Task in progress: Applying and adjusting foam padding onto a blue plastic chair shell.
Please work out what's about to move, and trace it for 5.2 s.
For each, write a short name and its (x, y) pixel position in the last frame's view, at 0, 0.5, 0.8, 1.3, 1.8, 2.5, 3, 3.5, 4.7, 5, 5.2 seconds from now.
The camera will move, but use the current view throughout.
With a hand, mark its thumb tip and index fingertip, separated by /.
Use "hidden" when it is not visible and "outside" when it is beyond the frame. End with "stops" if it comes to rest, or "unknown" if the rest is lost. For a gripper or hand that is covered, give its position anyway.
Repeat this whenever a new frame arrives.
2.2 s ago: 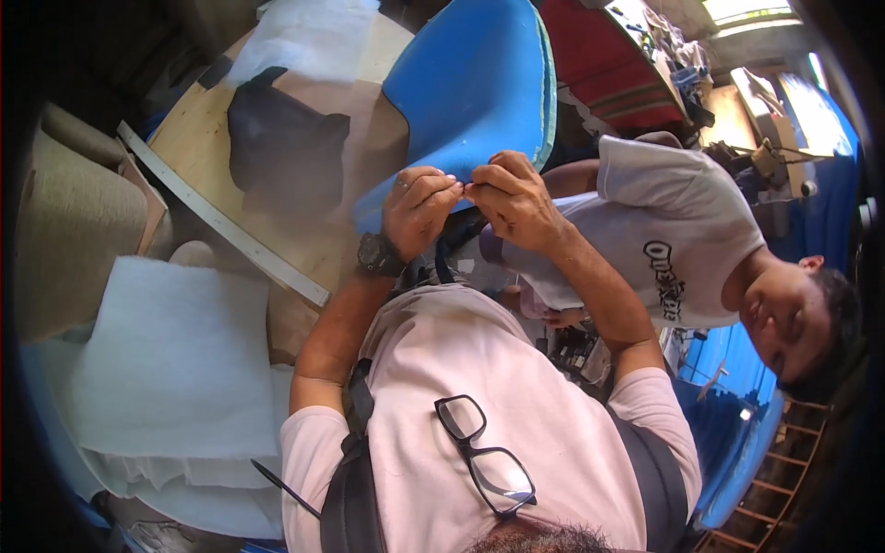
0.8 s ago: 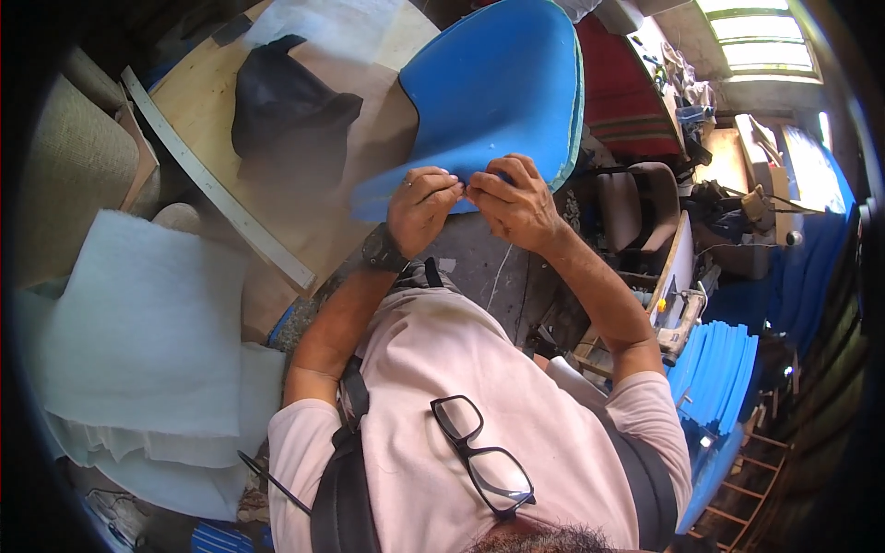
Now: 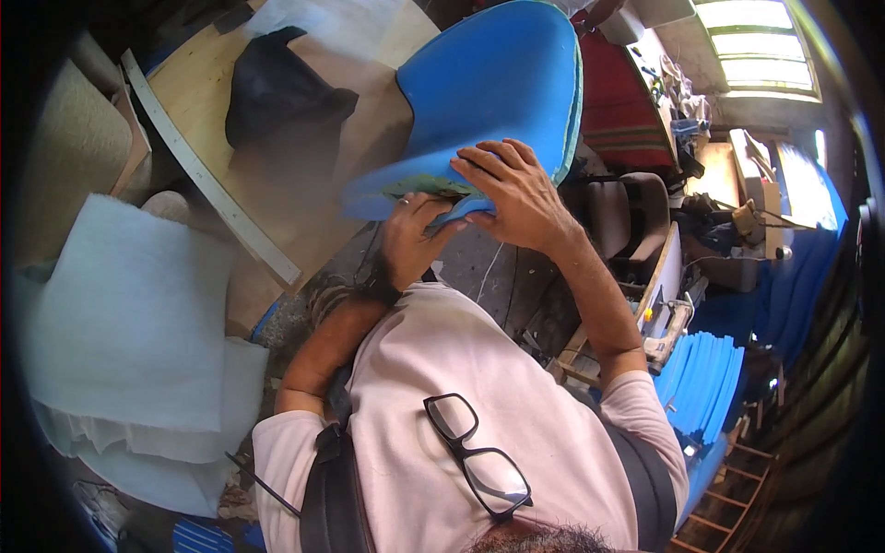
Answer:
left hand: (458, 223)/(450, 206) (447, 200)/(442, 192) (447, 198)/(442, 188) (450, 199)/(450, 180) (442, 208)/(422, 194) (412, 169)/(400, 170) (445, 216)/(436, 200) (443, 194)/(437, 190) (439, 202)/(426, 198) (434, 196)/(426, 192) (433, 197)/(423, 186)
right hand: (476, 217)/(455, 161) (466, 211)/(463, 171) (466, 202)/(466, 186) (475, 202)/(477, 184) (464, 208)/(450, 168) (455, 199)/(455, 177) (462, 210)/(453, 178) (458, 199)/(454, 185) (453, 200)/(450, 185) (452, 197)/(446, 185) (449, 198)/(441, 187)

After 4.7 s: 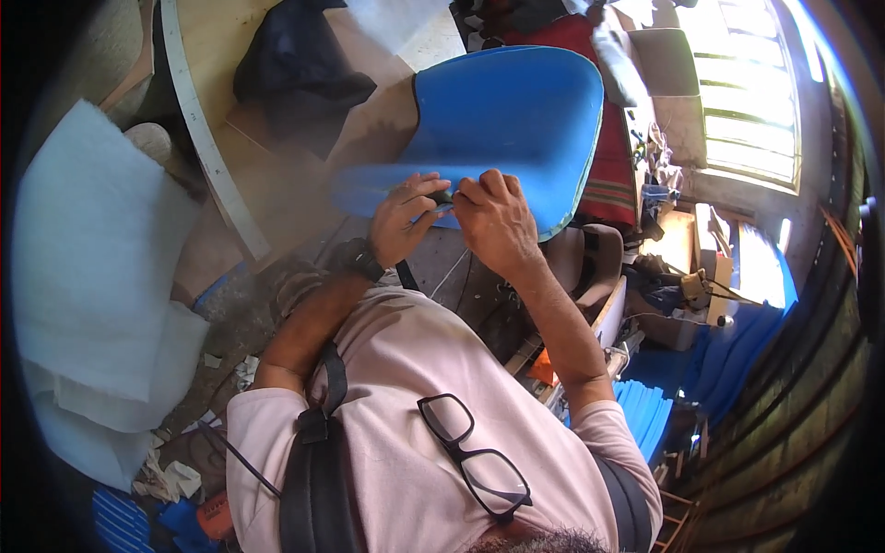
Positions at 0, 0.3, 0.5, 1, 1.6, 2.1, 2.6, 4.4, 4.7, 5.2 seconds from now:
blue foam-padded chair shell: (494, 142) (495, 142) (496, 142) (489, 144) (490, 143) (488, 142) (493, 142) (475, 105) (504, 104) (484, 116)
left hand: (442, 215)/(432, 208) (439, 207)/(433, 201) (436, 208)/(430, 195) (431, 212)/(428, 191) (421, 208)/(417, 183) (414, 202)/(417, 188) (385, 194)/(388, 187) (393, 185)/(395, 140) (474, 161)/(516, 97) (408, 228)/(410, 226)
right hand: (459, 217)/(462, 202) (460, 214)/(459, 201) (455, 214)/(450, 201) (444, 209)/(446, 196) (439, 206)/(439, 195) (428, 204)/(428, 196) (402, 198)/(400, 190) (446, 221)/(440, 220) (456, 167)/(450, 165) (499, 190)/(506, 183)

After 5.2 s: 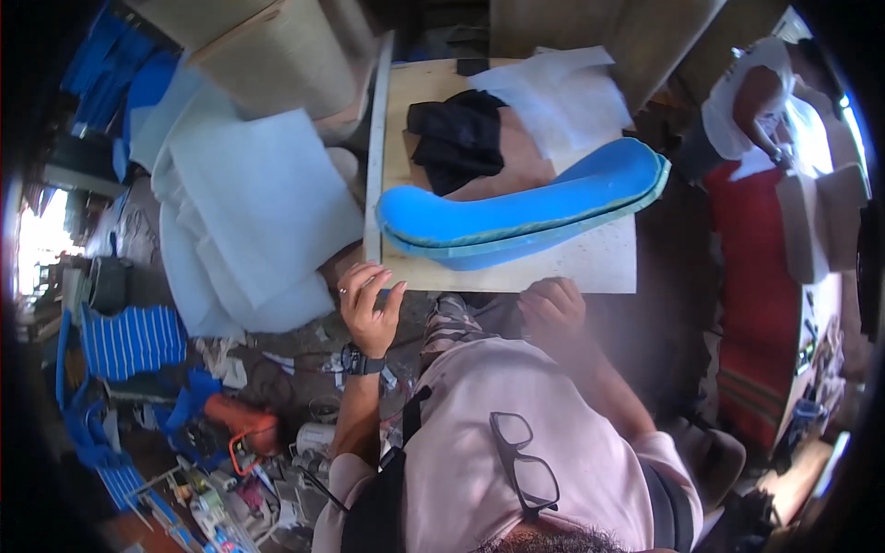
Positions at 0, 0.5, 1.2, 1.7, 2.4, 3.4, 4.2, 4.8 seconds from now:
blue foam-padded chair shell: (523, 221) (516, 220) (510, 218) (513, 215) (511, 218) (526, 219) (525, 212) (504, 220)
left hand: (401, 283)/(388, 275) (401, 250)/(401, 206) (415, 235)/(417, 227) (441, 256)/(442, 231) (401, 241)/(404, 210) (455, 259)/(449, 246) (454, 254)/(451, 224) (417, 236)/(413, 231)
right hand: (524, 304)/(525, 297) (433, 269)/(432, 241) (432, 246)/(429, 240) (458, 259)/(454, 236) (435, 247)/(435, 237) (471, 268)/(474, 251) (471, 256)/(471, 233) (513, 231)/(515, 211)

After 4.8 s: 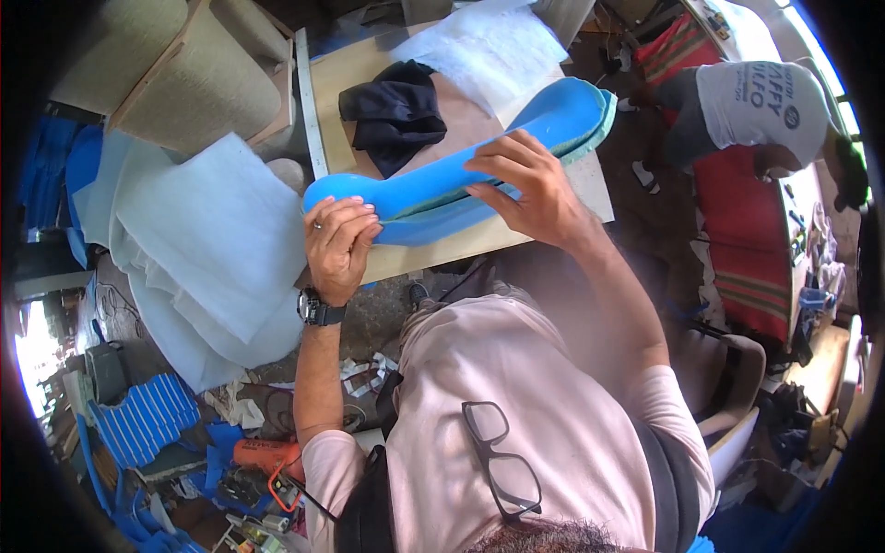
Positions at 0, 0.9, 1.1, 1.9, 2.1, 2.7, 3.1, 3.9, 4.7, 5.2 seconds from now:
blue foam-padded chair shell: (463, 180) (464, 178) (466, 176) (473, 176) (472, 176) (441, 204) (440, 205) (444, 204) (445, 201) (449, 199)
left hand: (377, 223)/(372, 219) (416, 228)/(402, 216) (417, 222)/(410, 211) (451, 224)/(435, 183) (447, 213)/(439, 195) (406, 248)/(401, 233) (423, 248)/(417, 235) (430, 232)/(422, 213) (467, 230)/(470, 215) (477, 232)/(477, 218)
right hand: (476, 188)/(473, 167) (436, 223)/(434, 194) (432, 216)/(428, 204) (469, 219)/(472, 207) (467, 200)/(468, 190) (463, 250)/(459, 233) (450, 252)/(456, 243) (473, 225)/(468, 205) (519, 225)/(515, 207) (503, 233)/(506, 221)

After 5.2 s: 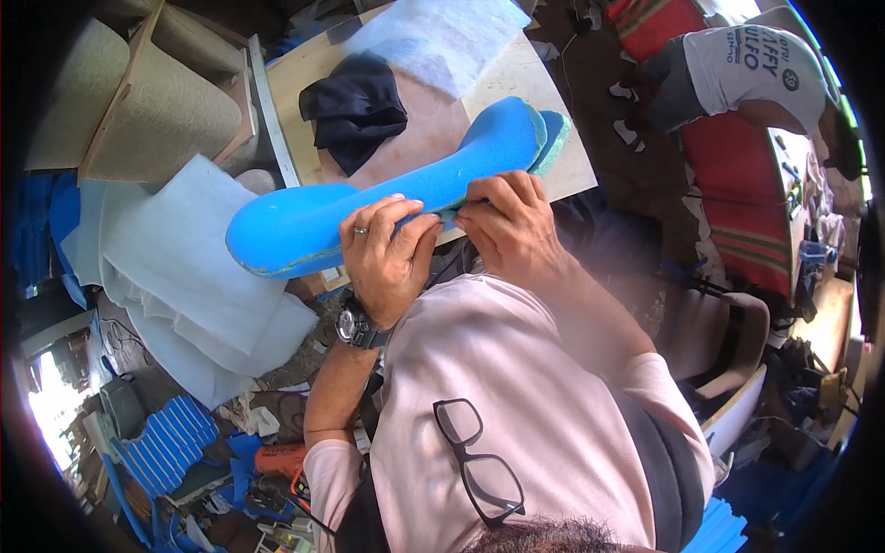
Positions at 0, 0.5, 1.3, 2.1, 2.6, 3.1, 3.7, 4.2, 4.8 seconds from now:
blue foam-padded chair shell: (401, 200) (382, 204) (412, 248) (411, 251) (407, 258) (405, 254) (382, 260) (368, 272) (358, 258)
left hand: (436, 230)/(432, 218) (397, 228)/(392, 222) (460, 293)/(458, 286) (475, 268)/(478, 251) (448, 272)/(439, 257) (420, 261)/(413, 250) (338, 304)/(320, 287) (332, 298)/(318, 290) (293, 298)/(276, 284)
right hand: (464, 228)/(464, 216) (430, 227)/(424, 215) (506, 290)/(507, 271) (502, 263)/(497, 246) (495, 259)/(493, 244) (472, 263)/(469, 248) (428, 269)/(429, 263) (437, 257)/(442, 251) (335, 271)/(355, 248)

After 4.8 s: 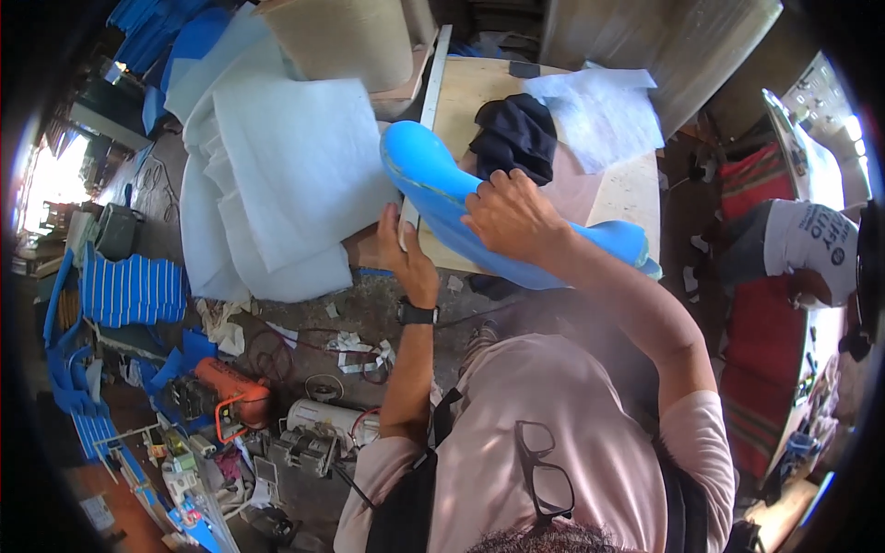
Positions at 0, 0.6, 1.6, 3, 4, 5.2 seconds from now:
blue foam-padded chair shell: (491, 221) (480, 217) (536, 236) (571, 221) (568, 218) (554, 229)
left hand: (404, 222)/(393, 204) (464, 137)/(429, 107) (532, 261)/(525, 221) (603, 286)/(603, 262) (604, 280)/(607, 260) (598, 293)/(600, 276)
right hand: (467, 219)/(492, 213) (489, 234)/(504, 212) (583, 331)/(588, 325) (626, 252)/(628, 240) (613, 274)/(613, 262) (615, 284)/(611, 273)

